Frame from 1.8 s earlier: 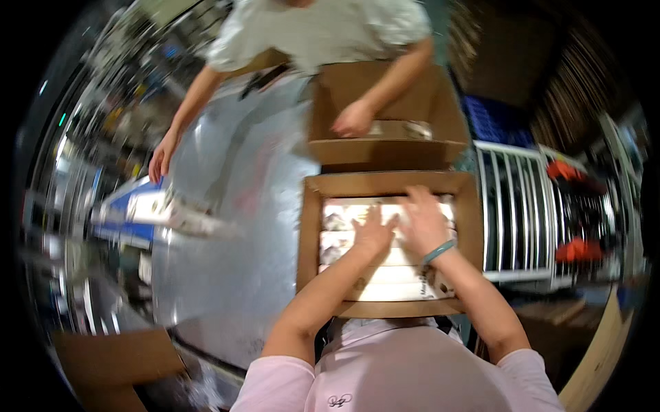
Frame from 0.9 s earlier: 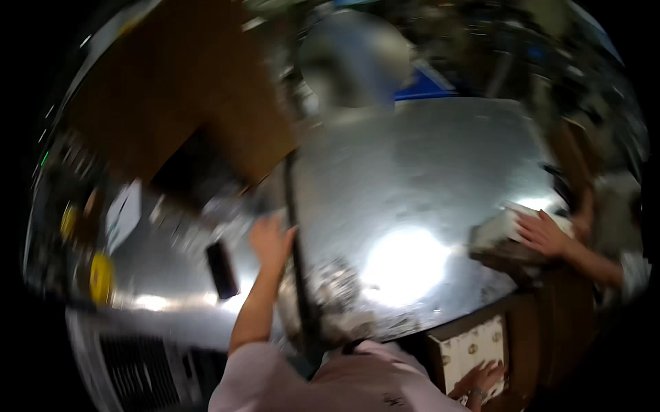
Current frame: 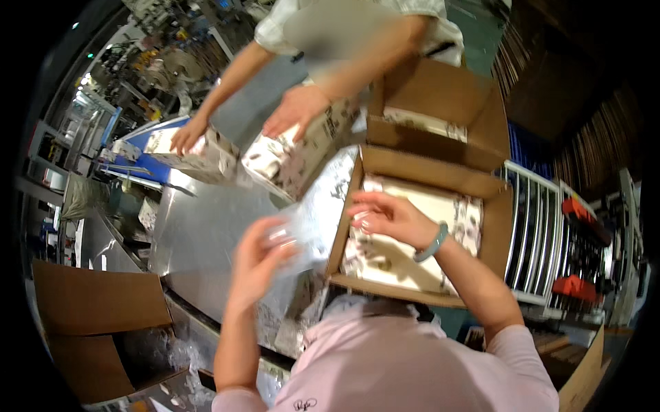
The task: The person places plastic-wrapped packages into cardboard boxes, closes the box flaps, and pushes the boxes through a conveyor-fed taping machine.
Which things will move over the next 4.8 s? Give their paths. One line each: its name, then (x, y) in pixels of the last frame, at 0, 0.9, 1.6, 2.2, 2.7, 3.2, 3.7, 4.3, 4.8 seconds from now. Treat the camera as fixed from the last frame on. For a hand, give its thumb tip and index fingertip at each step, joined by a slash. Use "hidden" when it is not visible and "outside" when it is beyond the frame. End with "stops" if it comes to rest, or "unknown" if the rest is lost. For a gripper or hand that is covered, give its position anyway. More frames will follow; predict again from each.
brown cardboard box: (418, 229) (418, 229) (418, 229) (418, 229) (411, 224) (410, 238) (515, 225) (577, 228) (581, 227)
clear adhesive plastic strip: (315, 221) (412, 219) (421, 221) hidden hidden hidden hidden hidden hidden
left hand: (287, 245)/(282, 220) (390, 214)/(384, 213) (403, 218)/(399, 221) (385, 206)/(378, 192) (409, 199)/(404, 183) (359, 229)/(361, 210) (471, 220)/(458, 210) (554, 220)/(545, 211) (399, 264)/(396, 258)
right hand: (366, 223)/(354, 202) (437, 222)/(437, 228) (467, 219)/(476, 205) (508, 260)/(521, 243) (432, 248)/(441, 221) (472, 234)/(465, 241) (562, 198)/(558, 203) (579, 211)/(587, 209) (533, 396)/(554, 404)

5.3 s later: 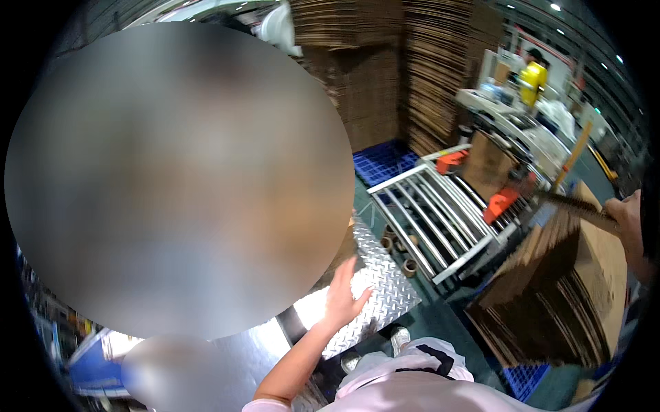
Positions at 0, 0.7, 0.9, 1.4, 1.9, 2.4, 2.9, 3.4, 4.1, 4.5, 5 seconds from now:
brown cardboard box: (583, 211) (395, 289) (390, 277) (341, 285) (354, 263) (380, 265) (357, 277) (354, 286) (349, 286) (320, 260) (336, 292)
floral plastic-wrapped package: hidden (172, 324) (172, 324) (172, 324) (172, 324) (172, 324) (172, 324) (155, 332) (224, 312) (374, 280) (362, 318)
left hand: (372, 290)/(354, 259) (314, 264)/(274, 273) (309, 301)/(273, 276) (328, 341)/(310, 310) (320, 301)/(314, 280) (287, 295)/(275, 292) (411, 273)/(397, 261) (174, 309)/(159, 307) (225, 329)/(200, 299) (310, 329)/(302, 285) (367, 331)/(376, 312)
right hand: (617, 218)/(609, 206) (460, 275)/(438, 276) (467, 246)/(460, 247) (396, 302)/(380, 278) (420, 314)/(402, 280) (419, 233)/(413, 217) (440, 229)/(432, 237) (405, 237)/(395, 218) (398, 237)/(390, 223) (387, 239)/(384, 226) (386, 237)/(385, 224)

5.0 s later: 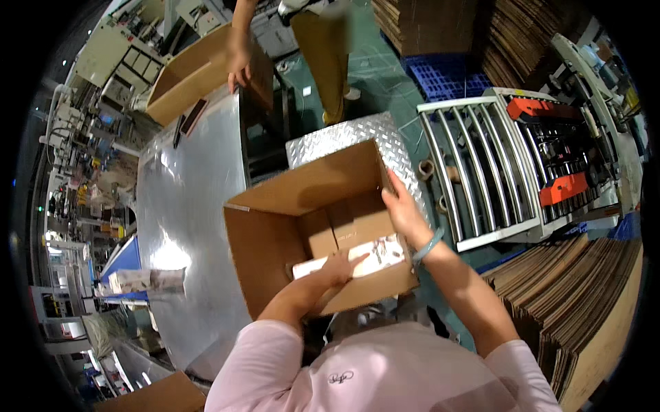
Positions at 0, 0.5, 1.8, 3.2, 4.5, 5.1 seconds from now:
brown cardboard box: (322, 232) (337, 224) (341, 225) (339, 239) (330, 252) (255, 282)
floral plastic-wrapped package: (142, 280) (142, 280) (220, 223) (346, 250) stops
floral plastic-wrapped package: hidden (85, 301) (85, 301) (133, 299) (334, 220) (270, 268)
floral plastic-wrapped package: hidden hidden hidden (106, 308) (106, 308) (147, 280)
left hand: (352, 275)/(367, 254) (244, 213)/(238, 193) (197, 300)/(160, 268) (152, 263)/(151, 264) (331, 240)/(336, 224) (156, 249)/(155, 250)
right hand: (389, 188)/(394, 167) (401, 189)/(400, 167) (416, 200)/(410, 160) (424, 203)/(400, 173) (416, 223)/(407, 177) (252, 190)/(250, 161)

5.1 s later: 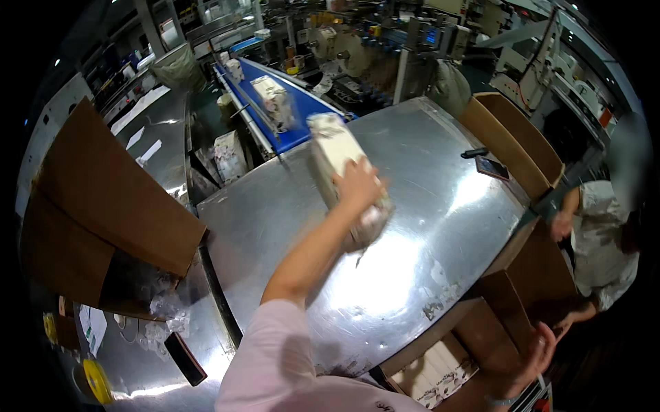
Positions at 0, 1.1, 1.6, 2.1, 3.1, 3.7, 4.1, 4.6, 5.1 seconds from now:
floral plastic-wrapped package: (346, 177) (412, 275) (567, 361) (439, 402) (421, 391) stops
floral plastic-wrapped package: (271, 101) (372, 251) (524, 269) (467, 375) (442, 370) stops
floral plastic-wrapped package: hidden (275, 86) (275, 86) (275, 86) (387, 256) (475, 394) (464, 350) stops
left hand: (386, 182)/(375, 173) (364, 256)/(364, 227) (419, 369)/(457, 307) (472, 385)/(471, 369) (353, 266)/(364, 234) (457, 407)/(481, 411) (429, 354)/(442, 349) (191, 295)/(181, 286) (157, 299)/(156, 294)
right hand: (535, 340)/(546, 326) (414, 270)/(415, 259) outside/(488, 386) (432, 403)/(417, 394) (436, 376)/(454, 361) (417, 384)/(436, 358) (414, 386)/(439, 356) (448, 376)/(464, 352) (459, 365)/(469, 346)

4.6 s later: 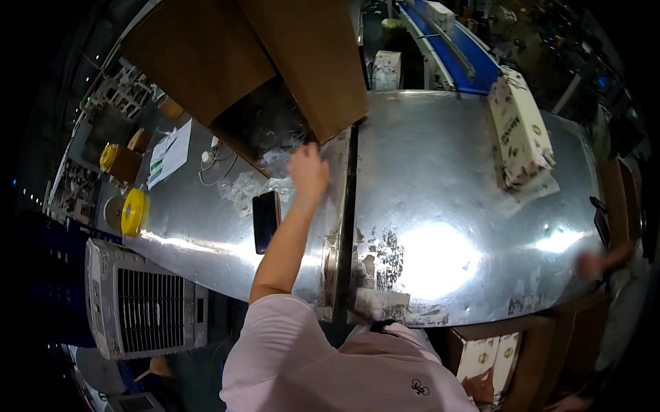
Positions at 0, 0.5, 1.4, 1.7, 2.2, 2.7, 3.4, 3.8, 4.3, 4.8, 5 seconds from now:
brown cardboard box: (500, 360) (500, 360) (500, 360) (500, 360) (500, 360) (500, 360) (500, 360) (500, 360) (491, 375) (487, 370) (486, 382)
clear adhesive plastic strip: hidden (288, 155) (511, 382) (494, 369) (495, 364) (500, 380) (504, 377) (504, 377) (504, 377) hidden hidden
left hand: (321, 162)/(315, 149) (288, 145)/(288, 140) (501, 370)/(508, 375) (503, 343)/(511, 342) (485, 351)/(494, 353) (491, 361)/(501, 355) (504, 357)/(512, 360) (335, 155)/(343, 143) (478, 371)/(491, 357) (487, 336)/(499, 337) (495, 325)/(507, 317)
right hand: (470, 382)/(494, 369) (489, 376)/(506, 365) (510, 383)/(514, 377) (495, 372)/(497, 372) (493, 367)/(494, 369) (500, 395)/(497, 391) (495, 383)/(503, 381) outside outside/(455, 395) (471, 409)/(465, 406) (481, 411)/(471, 407)

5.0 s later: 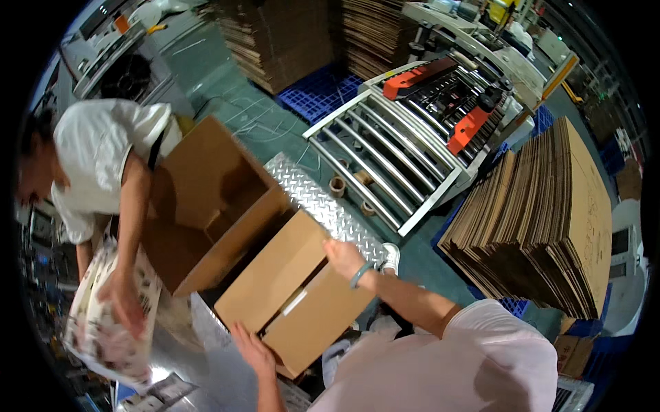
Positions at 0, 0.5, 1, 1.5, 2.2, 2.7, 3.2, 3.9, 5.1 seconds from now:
brown cardboard box: (294, 294) (390, 140) (433, 85) (471, 83) (471, 83) (471, 83) hidden hidden hidden
brown cardboard box: (588, 216) (588, 216) (588, 216) (586, 220) (584, 221) (558, 220) (516, 229) (324, 252) (296, 291)
left hand: (252, 335)/(238, 324) (336, 195)/(320, 195) (393, 93)/(376, 90) (323, 200)/(328, 209) (275, 300)/(278, 302) (337, 273)/(334, 273) (298, 313)/(261, 287) (230, 324)/(203, 302) (239, 284)/(247, 273)
right hand: (324, 243)/(330, 253) (390, 92)/(392, 95) (431, 76)/(432, 69) (570, 165)/(574, 173) (559, 159)/(567, 160) (546, 278)/(558, 258) unknown

